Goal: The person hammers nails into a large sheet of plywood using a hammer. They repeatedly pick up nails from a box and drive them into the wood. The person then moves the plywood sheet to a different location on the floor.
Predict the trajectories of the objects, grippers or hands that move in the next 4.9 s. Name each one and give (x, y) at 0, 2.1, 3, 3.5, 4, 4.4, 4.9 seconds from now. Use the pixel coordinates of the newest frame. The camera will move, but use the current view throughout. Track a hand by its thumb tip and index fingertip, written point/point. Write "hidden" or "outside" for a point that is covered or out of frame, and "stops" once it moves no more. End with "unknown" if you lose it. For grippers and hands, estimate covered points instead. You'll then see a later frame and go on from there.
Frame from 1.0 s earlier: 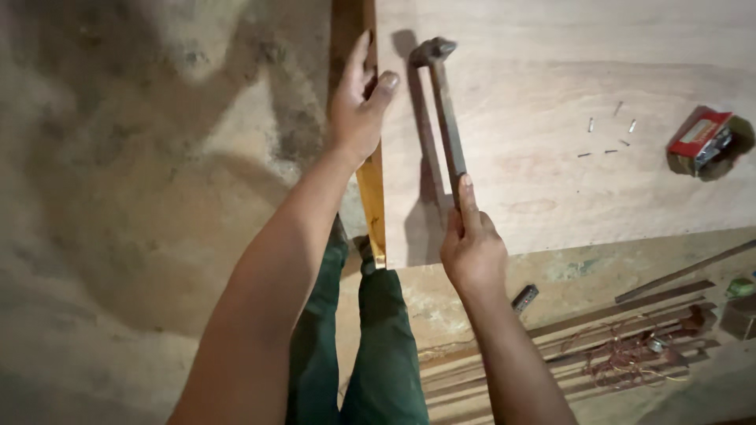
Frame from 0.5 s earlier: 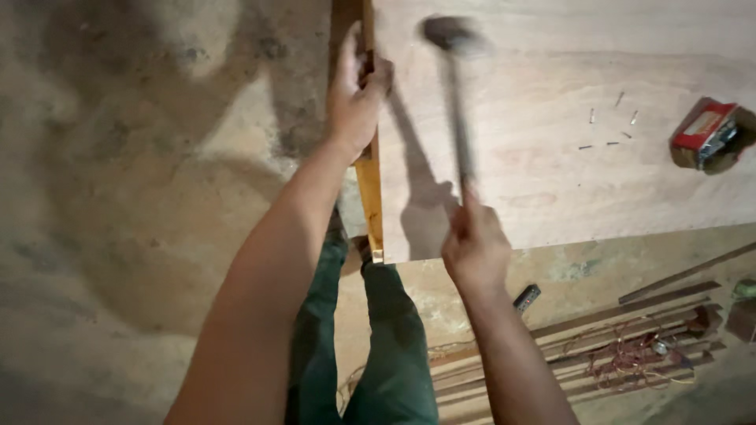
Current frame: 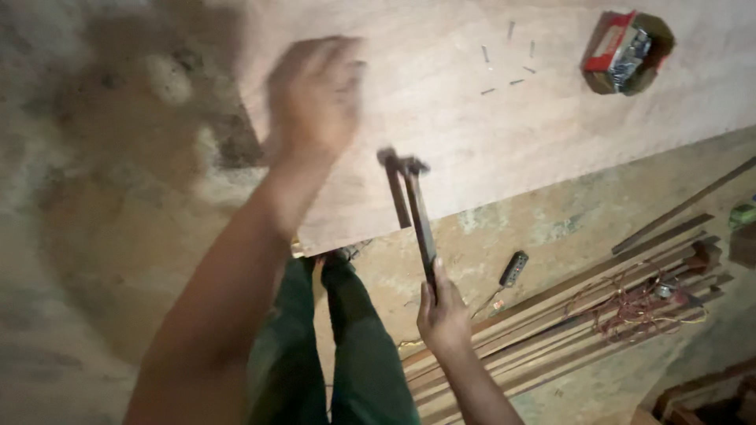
hammer with wooden handle: (422, 224) (408, 137) (346, 154) (353, 154) (341, 152) (347, 157) (341, 151)
small steel nail: (488, 91) hidden (276, 101) hidden hidden hidden hidden
left hand: (358, 57)/(355, 32) (274, 93)/(273, 93) (261, 105)/(238, 83) (268, 120)/(231, 88) (261, 121)/(224, 89) (255, 126)/(223, 97) (252, 120)/(228, 95)
right hand: (425, 284)/(440, 257) (427, 230)/(433, 208) (390, 237)/(381, 208) (393, 234)/(388, 202) (386, 229)/(378, 202) (380, 234)/(376, 204) (379, 232)/(372, 201)

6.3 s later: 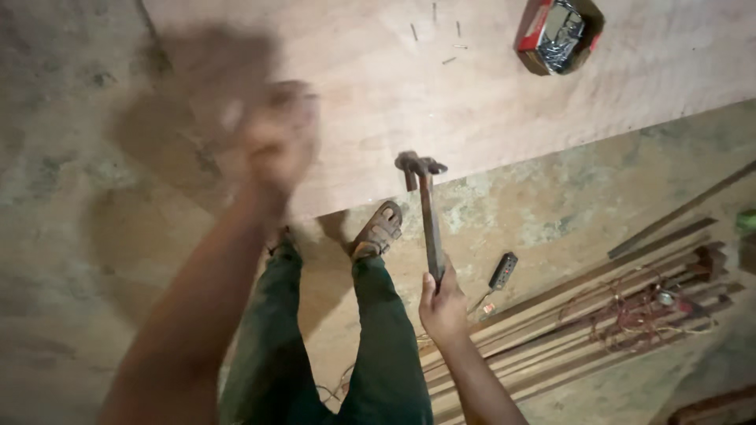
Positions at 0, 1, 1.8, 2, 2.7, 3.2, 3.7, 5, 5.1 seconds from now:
hammer with wooden handle: (431, 224) (424, 222) (360, 214) (341, 210) (307, 216) (301, 213) (317, 226) (316, 226) (311, 206)
small steel nail: (449, 60) (211, 170) (245, 161) (249, 161) (241, 163) (253, 159) (264, 155) hidden hidden
left hand: (301, 103)/(301, 90) (219, 178)/(212, 165) (241, 160)/(234, 123) (243, 161)/(236, 129) (235, 162)/(230, 126) (242, 167)/(219, 138) (242, 169)/(219, 137) (239, 166)/(210, 135) (239, 165)/(209, 133)
right hand: (427, 273)/(441, 250) (402, 273)/(410, 272) (361, 283)/(370, 262) (351, 283)/(355, 261) (329, 285)/(324, 258) (330, 285)/(325, 257) (326, 282)/(322, 261) (328, 277)/(323, 254) (332, 276)/(328, 249)

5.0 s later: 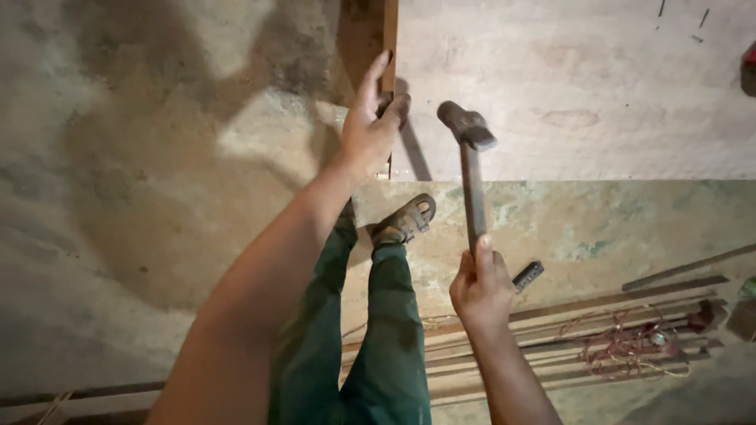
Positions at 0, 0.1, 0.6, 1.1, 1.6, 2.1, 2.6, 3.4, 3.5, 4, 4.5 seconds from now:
hammer with wooden handle: (474, 191) (467, 168) (463, 178) (511, 171) (508, 158) stops
left hand: (406, 102)/(381, 57) (408, 100)/(383, 54) (404, 107)/(382, 66) (486, 28)/outside outside outside outside outside outside outside outside
right hand: (466, 248)/(484, 224) (463, 248)/(480, 220) (470, 251)/(481, 225) (539, 217)/(522, 218) (713, 37)/(722, 33) (717, 8)/(720, 10) (731, 33)/(735, 11) outside outside (683, 33)/(672, 35) (708, 33)/(695, 44)

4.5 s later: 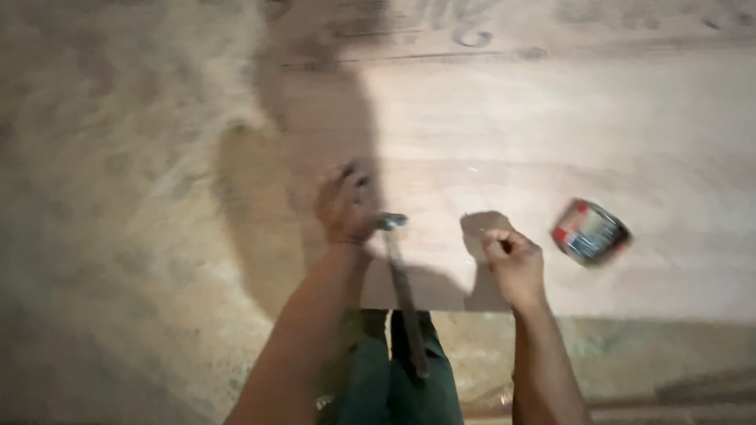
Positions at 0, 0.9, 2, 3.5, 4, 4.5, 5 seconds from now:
hammer with wooden handle: (404, 295) (404, 277) outside outside hidden hidden hidden
red cardboard nail box: (591, 233) (596, 265) outside outside hidden hidden hidden
left hand: (343, 185)/(344, 177) (427, 216)/(417, 208) outside outside outside outside outside
right hand: (489, 228)/(486, 232) (625, 283)/(637, 271) outside outside unknown

